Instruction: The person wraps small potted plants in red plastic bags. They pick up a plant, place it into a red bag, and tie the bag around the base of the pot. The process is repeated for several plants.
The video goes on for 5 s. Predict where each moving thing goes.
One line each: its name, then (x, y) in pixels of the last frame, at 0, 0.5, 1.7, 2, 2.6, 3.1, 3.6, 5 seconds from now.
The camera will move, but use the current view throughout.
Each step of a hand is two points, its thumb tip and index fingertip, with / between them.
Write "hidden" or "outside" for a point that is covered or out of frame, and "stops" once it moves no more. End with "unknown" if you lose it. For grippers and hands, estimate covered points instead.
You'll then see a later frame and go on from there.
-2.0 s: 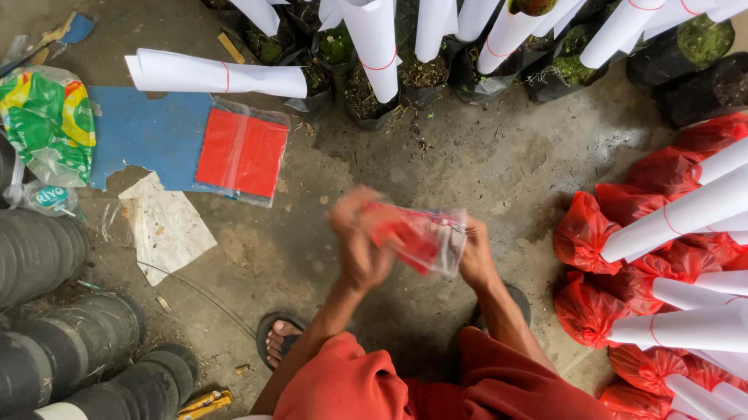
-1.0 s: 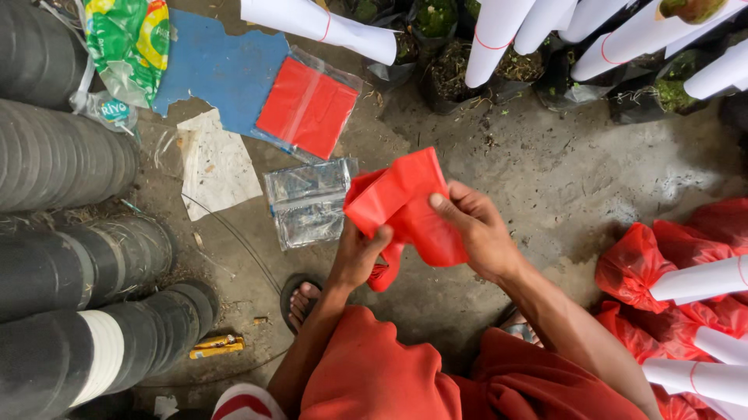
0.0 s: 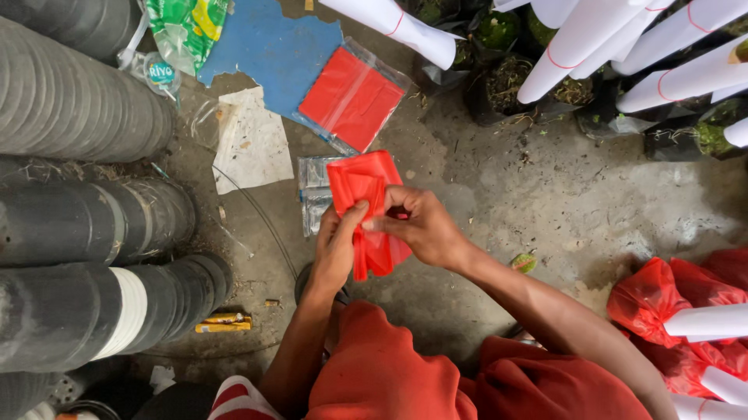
stack of flat red plastic bags: (367, 210) (337, 212) (340, 207) stops
red plastic bag: hidden (440, 211) (491, 219) (512, 225) (546, 224) (507, 228) (509, 219) (485, 216)
potted plant in white paper sleeve: (532, 76) (532, 76) (532, 76) (532, 76) (532, 76) (532, 76) (532, 76) (556, 178)
left hand: (360, 205)/(373, 205) (317, 204)/(303, 193) (500, 225)/(493, 225) (496, 212)/(500, 216) (509, 205)/(511, 183) (482, 206)/(481, 190) (481, 219)/(486, 226) (477, 215)/(485, 176)
right hand: (370, 223)/(379, 227) (480, 193)/(487, 208) (510, 238)/(508, 241) (550, 243)/(543, 253) (576, 243)/(588, 240) (535, 243)/(550, 236) (519, 202)/(531, 191) (526, 214)/(511, 215)

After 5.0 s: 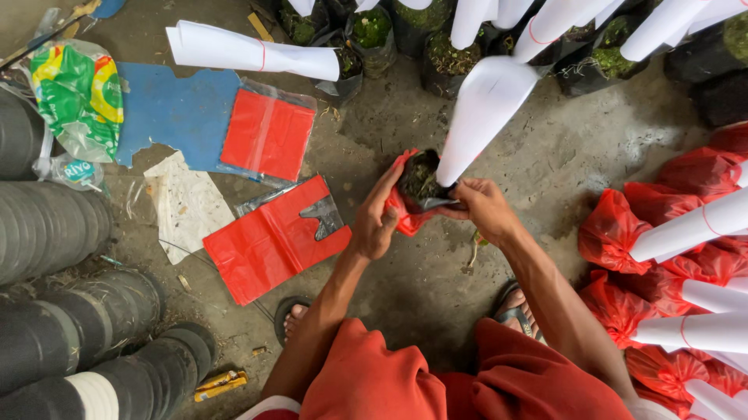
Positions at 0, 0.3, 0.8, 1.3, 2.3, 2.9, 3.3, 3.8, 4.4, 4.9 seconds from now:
red plastic bag: (403, 208) (409, 189) (402, 190) (454, 173) (418, 175) (433, 190) (438, 200) (407, 176) (406, 178) (399, 176)
potted plant in white paper sleeve: (462, 146) (483, 145) (462, 170) (419, 162) (468, 156) (465, 150) (432, 159) (435, 136) (422, 150) (434, 164)
left hand: (390, 211)/(396, 166) (413, 198)/(398, 154) (411, 195)/(398, 197) (391, 177)/(380, 183) (444, 201)/(427, 182) (431, 206)/(432, 178) (425, 199)/(427, 172) (421, 202)/(419, 185) (426, 199)/(420, 193) (420, 200)/(407, 184)
right hand: (453, 186)/(440, 192) (435, 193)/(424, 193) (467, 175)/(462, 165) (490, 171)/(486, 160) (465, 220)/(450, 214) (454, 210)/(450, 205) (454, 221)/(438, 215) (435, 190)/(443, 188) (440, 188)/(443, 191) (428, 209)/(423, 200)

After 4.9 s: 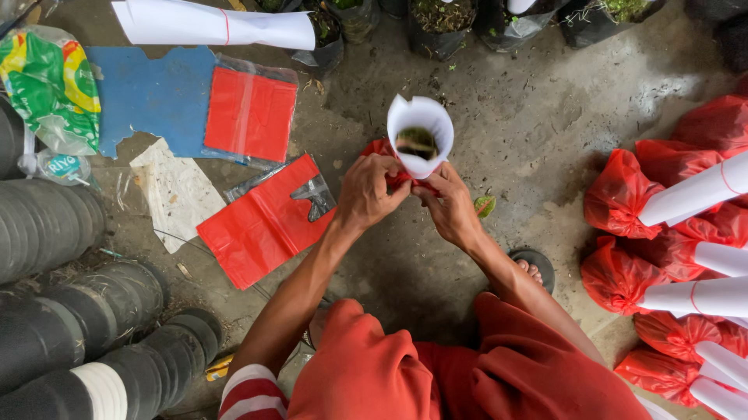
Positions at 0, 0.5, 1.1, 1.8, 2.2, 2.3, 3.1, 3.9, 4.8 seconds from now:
potted plant in white paper sleeve: (417, 144) (431, 136) (410, 130) (428, 114) (421, 130) (429, 145) (423, 143) (419, 144) (432, 151)
left hand: (408, 181)/(392, 166) (405, 178)/(402, 175) (417, 184)/(405, 174) (405, 169)/(402, 181) (406, 181)/(402, 188) (402, 185)/(401, 189) (406, 189)/(400, 189) (385, 182)/(386, 195) (421, 199)/(410, 193)
right hand: (417, 190)/(412, 181) (428, 182)/(422, 191) (431, 178)/(423, 175) (429, 171)/(433, 171) (417, 185)/(426, 173) (414, 185)/(420, 166) (409, 187)/(413, 148) (414, 183)/(415, 156) (445, 167)/(443, 156)

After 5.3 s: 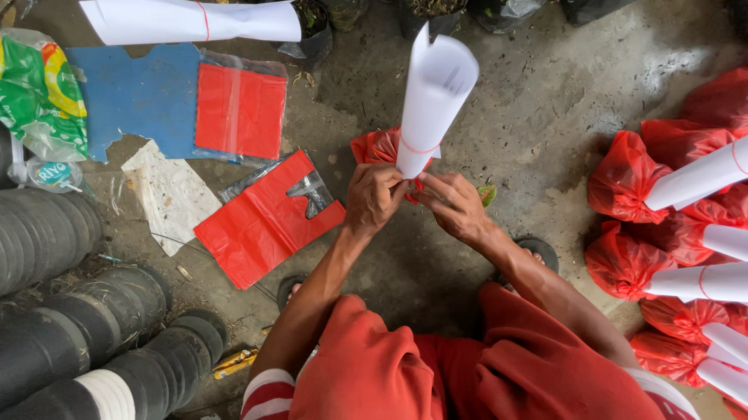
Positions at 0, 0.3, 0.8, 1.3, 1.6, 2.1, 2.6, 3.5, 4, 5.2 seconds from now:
red plastic bag: (379, 150) (379, 152) (371, 151) (387, 148) (376, 147) (389, 155) (608, 101) (736, 72) stops
red plastic bag: hidden hidden hidden hidden hidden hidden hidden (347, 198) (418, 181) (446, 185)
potted plant in white paper sleeve: (425, 123) (407, 122) (413, 144) (420, 184) (417, 124) (423, 143) (713, 95) outside stops
left hand: (407, 179)/(396, 176) (403, 178)/(395, 178) (400, 180)/(386, 180) (388, 175)/(388, 175) (403, 182)/(393, 179) (375, 178)/(367, 161) (370, 171)/(369, 157) (322, 181)/(317, 178) (394, 158)/(397, 157) (411, 172)/(411, 163)
right hand: (428, 194)/(418, 191) (412, 193)/(411, 187) (411, 177)/(412, 167) (412, 191)/(408, 175) (409, 170)/(401, 173) (419, 203)/(426, 136) (588, 119)/(620, 102) (466, 163)/(467, 160) (433, 195)/(423, 185) (460, 182)/(472, 169)

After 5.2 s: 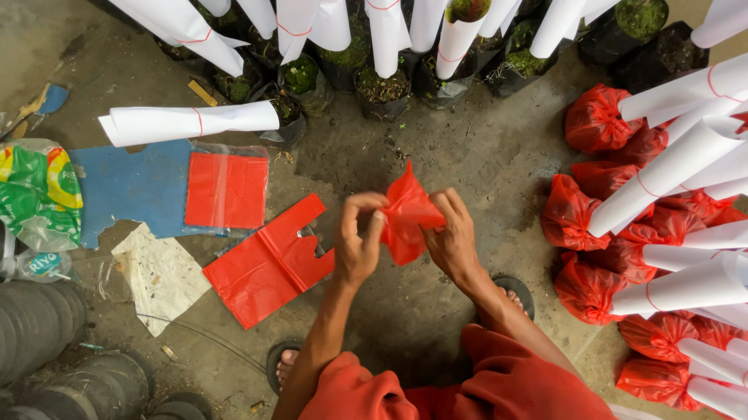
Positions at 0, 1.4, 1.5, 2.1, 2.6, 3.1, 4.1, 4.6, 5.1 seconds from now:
red plastic bag: (406, 216) (428, 235) (442, 219) (442, 219) (438, 211) (413, 210) (378, 216) (387, 226) (414, 191)
mossy potted plant in white paper sleeve: (631, 21) (631, 21) (634, 18) (649, 3) (671, 30) (527, 177) (407, 171) (388, 170) (389, 156)
left hand: (378, 212)/(378, 206) (403, 248)/(380, 204) (396, 251)/(372, 212) (459, 207)/(453, 192) (430, 175)/(436, 158) (400, 213)/(393, 173) (399, 248)/(366, 194) (365, 208)/(356, 210) (351, 192)/(335, 178)
right hand: (420, 217)/(428, 204) (441, 220)/(456, 197) (477, 171)/(486, 170) (649, 19)/(639, 20) (649, 82)/(623, 85) (534, 206)/(524, 211) (414, 220)/(403, 227) (416, 198)/(424, 190) (462, 166)/(460, 172)

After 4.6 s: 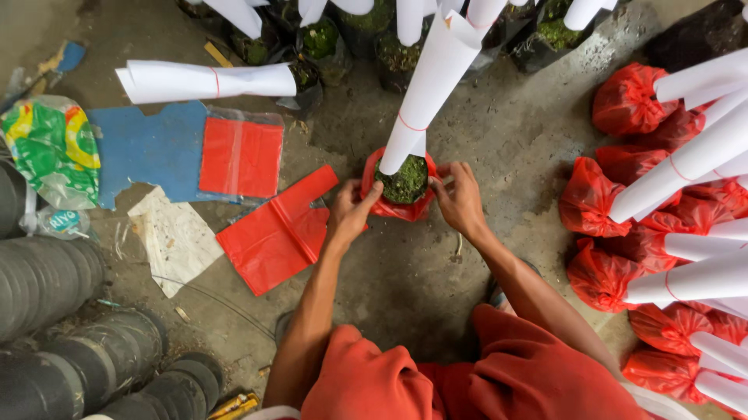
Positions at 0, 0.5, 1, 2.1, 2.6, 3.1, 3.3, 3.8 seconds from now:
red plastic bag: (399, 204) (430, 169) (420, 204) (411, 184) (406, 178) (411, 174) stops
mossy potted plant in white paper sleeve: (404, 146) (424, 136) (425, 136) (404, 141) (402, 139) (410, 133) (396, 127) (408, 109)
left hand: (378, 184)/(367, 185) (365, 166)/(349, 150) (391, 215)/(372, 212) (408, 199)/(396, 184) (403, 204)/(392, 193) (406, 194)/(399, 191) (400, 200)/(405, 196) (388, 186)/(381, 187)
right hand: (431, 177)/(440, 170) (483, 146)/(480, 152) (459, 208)/(471, 209) (415, 188)/(421, 180) (408, 206)/(405, 203) (416, 202)/(412, 215) (411, 188)/(406, 198) (435, 163)/(437, 160)

